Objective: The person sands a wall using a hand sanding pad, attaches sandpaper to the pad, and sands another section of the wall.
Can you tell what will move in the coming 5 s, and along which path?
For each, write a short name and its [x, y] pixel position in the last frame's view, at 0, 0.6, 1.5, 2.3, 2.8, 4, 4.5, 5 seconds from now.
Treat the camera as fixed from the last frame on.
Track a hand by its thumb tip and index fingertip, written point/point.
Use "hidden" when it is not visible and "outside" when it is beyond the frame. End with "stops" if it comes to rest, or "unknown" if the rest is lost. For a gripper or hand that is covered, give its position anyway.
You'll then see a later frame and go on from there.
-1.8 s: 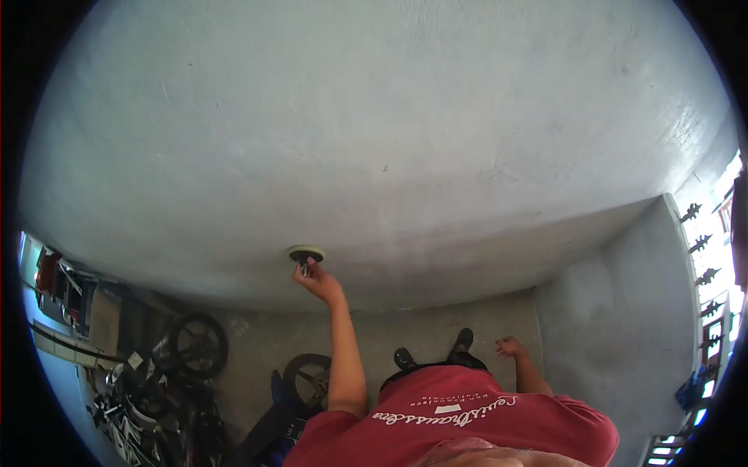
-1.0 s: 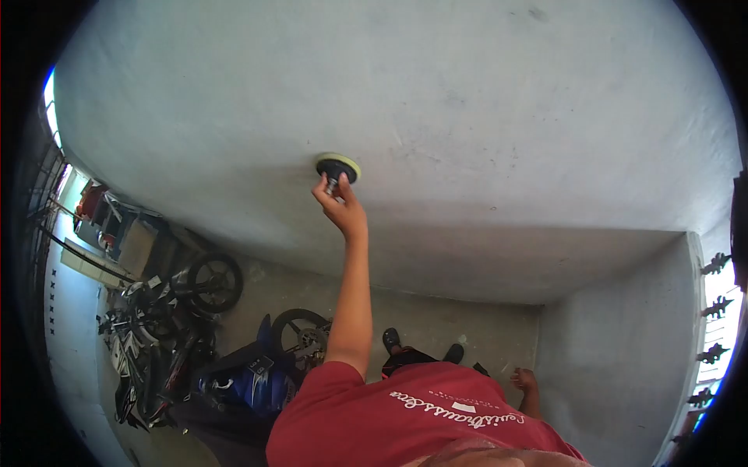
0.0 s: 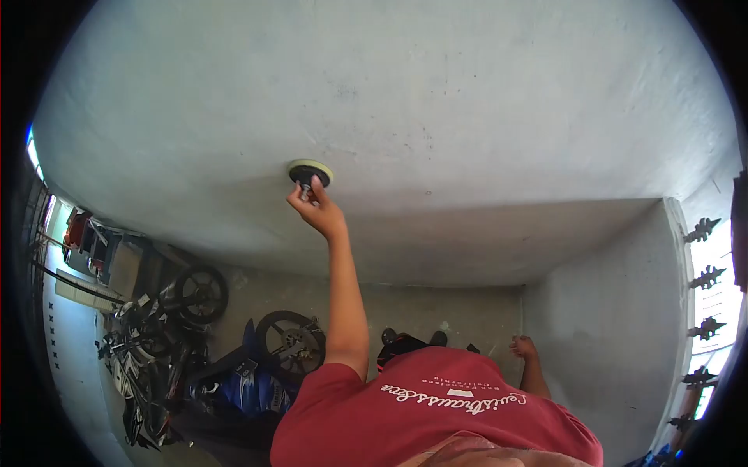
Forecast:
round black and yellow sanding pad: [310, 174] [298, 141] [325, 131] [363, 135] [392, 124] [431, 160] [455, 102] [450, 28]
left hand: [311, 173]/[297, 178] [308, 147]/[290, 154] [340, 142]/[316, 149] [380, 142]/[353, 148] [408, 139]/[382, 141] [443, 173]/[427, 165] [473, 119]/[449, 105] [468, 48]/[435, 35]
right hand: [513, 337]/[513, 339] [513, 346]/[512, 349] [514, 344]/[513, 347] [514, 346]/[513, 349] [510, 353]/[509, 356] [509, 356]/[507, 359] stops

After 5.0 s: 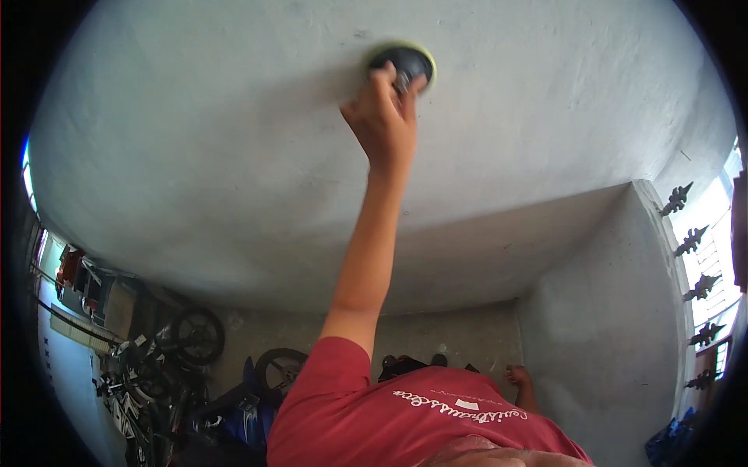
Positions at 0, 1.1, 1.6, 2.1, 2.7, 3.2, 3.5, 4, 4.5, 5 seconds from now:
round black and yellow sanding pad: [402, 67] hidden [323, 6] [286, 25] [223, 152] [232, 185] [248, 187] [258, 206] [265, 212] [267, 239]
left hand: [418, 81]/[391, 74] outside/[250, 2] outside [284, 18]/[261, 20] [228, 149]/[218, 168] [238, 184]/[230, 195] [252, 189]/[246, 201] [263, 208]/[261, 218] [256, 217]/[263, 224] [257, 250]/[271, 248]
right hand: [508, 366]/[507, 369] [503, 359]/[503, 361] [500, 358]/[499, 361] [498, 356]/[497, 360] [501, 361]/[500, 364] [501, 338]/[500, 341] [503, 355]/[503, 359] [501, 340]/[500, 343] [504, 345]/[504, 348] [502, 349]/[502, 352]

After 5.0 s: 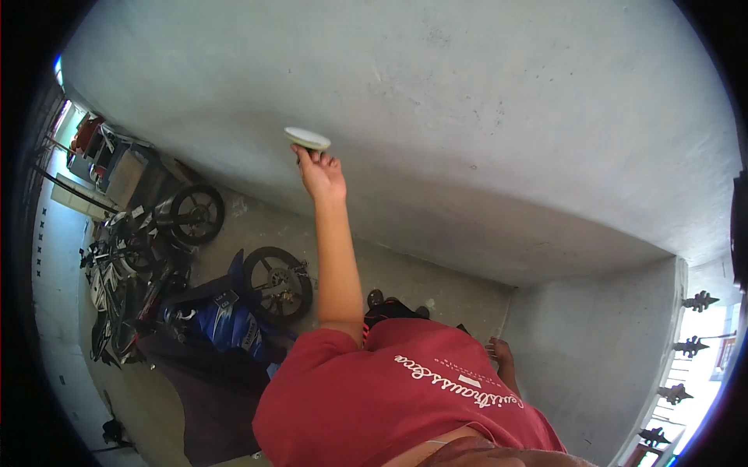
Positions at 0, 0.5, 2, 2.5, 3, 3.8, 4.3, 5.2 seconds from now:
round black and yellow sanding pad: [307, 139] [402, 221] [435, 143] [398, 119] [405, 142] outside outside outside
left hand: [291, 149]/[308, 151] [392, 221]/[392, 228] [256, 198]/[268, 209] [253, 196]/[264, 206] [254, 196]/[262, 206] [160, 249]/[170, 256] [211, 416]/[218, 414] outside
right hand: [491, 337]/[489, 340] [452, 282]/[449, 280] [420, 145]/[423, 166] [383, 119]/[402, 141] [399, 150]/[406, 163] outside outside outside

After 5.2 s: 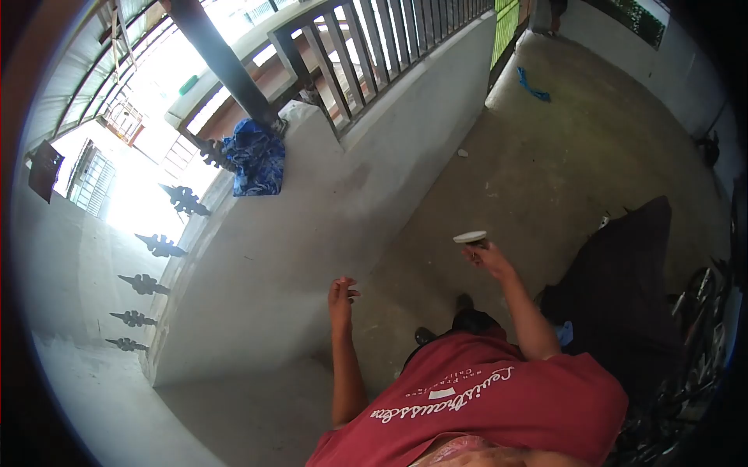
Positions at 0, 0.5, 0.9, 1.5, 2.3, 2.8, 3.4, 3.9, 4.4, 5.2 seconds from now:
round black and yellow sanding pad: [470, 238] [462, 211] [501, 179] [582, 152] [637, 149] [656, 119] [672, 114] [686, 126] [697, 131] [718, 165]
left hand: [345, 278]/[352, 282] [442, 238]/[444, 244] [494, 178]/[500, 190] [576, 152]/[579, 161] [628, 146]/[628, 152] [651, 117]/[652, 121] [667, 113]/[668, 115] [681, 125]/[681, 128] [694, 129]/[694, 132] [716, 162]/[714, 164]
right hand: [470, 246]/[468, 243] [464, 221]/[461, 217] [504, 188]/[499, 182] [582, 152]/[577, 152] [637, 142]/[634, 143] [656, 117]/[654, 117] [670, 109]/[669, 111] [686, 120]/[684, 121] [696, 126]/[695, 127] [717, 160]/[717, 162]

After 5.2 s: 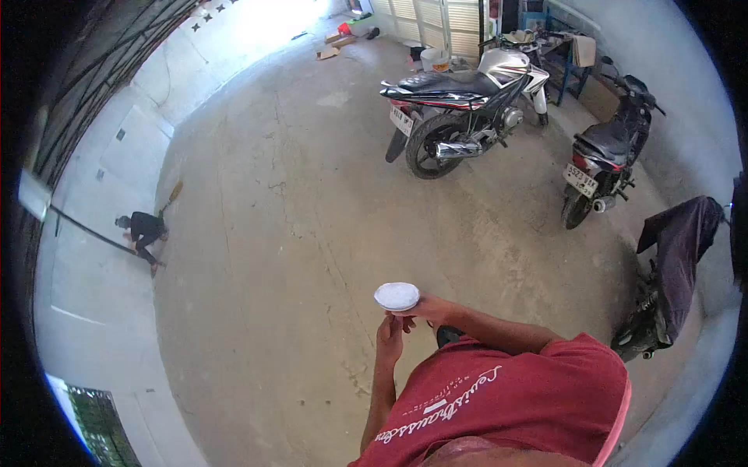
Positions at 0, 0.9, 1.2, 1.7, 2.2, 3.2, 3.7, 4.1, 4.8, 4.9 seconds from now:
round black and yellow sanding pad: [396, 297] [274, 137] [268, 109] [262, 86] [259, 69] [262, 46] [270, 32] [277, 21] [265, 23] [264, 23]
left hand: [397, 314]/[407, 316] [275, 143]/[279, 148] [269, 111]/[275, 117] [265, 87]/[269, 91] [261, 69]/[265, 72] [263, 46]/[266, 47] [269, 33]/[272, 34] [276, 23]/[278, 24] [264, 24]/[266, 25] [263, 25]/[265, 26]
right hand: [394, 313]/[389, 310] [280, 136]/[285, 139] [343, 107]/[350, 113] [396, 77]/[404, 83] [386, 77]/[389, 82] [284, 43]/[287, 46] [271, 31]/[271, 34] [276, 20]/[275, 23] [264, 22]/[263, 23] [264, 22]/[263, 24]

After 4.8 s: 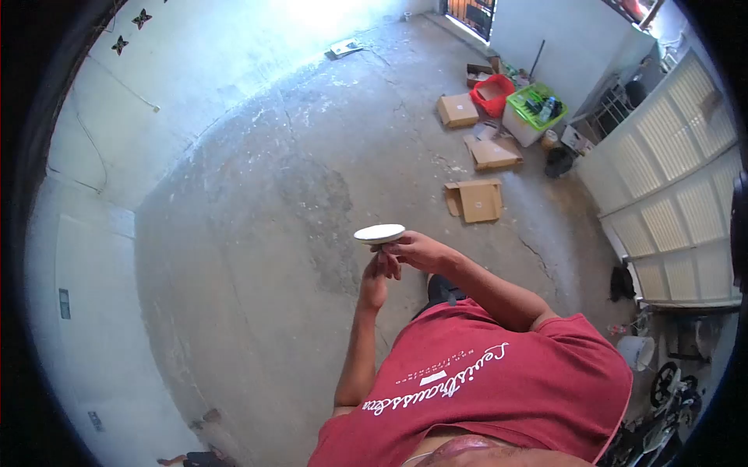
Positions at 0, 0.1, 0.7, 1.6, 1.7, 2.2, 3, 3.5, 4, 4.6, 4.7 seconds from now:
round black and yellow sanding pad: [380, 235] [362, 207] [249, 128] [195, 97] [187, 98] [169, 108] [149, 110] [140, 116] [160, 79] [183, 56] [182, 55]
left hand: [380, 256]/[394, 264] [361, 229]/[375, 238] [250, 136]/[262, 138] [195, 100]/[194, 103] [189, 100]/[187, 103] [171, 111]/[171, 114] [149, 110]/[149, 113] [140, 118]/[139, 121] [132, 119]/[133, 120] [133, 100]/[132, 102] [132, 96]/[129, 97]
right hand: [389, 246]/[377, 249] [368, 219]/[356, 221] [250, 127]/[249, 133] [196, 98]/[197, 102] [188, 97]/[188, 101] [169, 105]/[170, 109] [150, 110]/[151, 112] [140, 115]/[141, 117] [158, 81]/[160, 82] [181, 57]/[184, 57] [181, 56]/[183, 55]

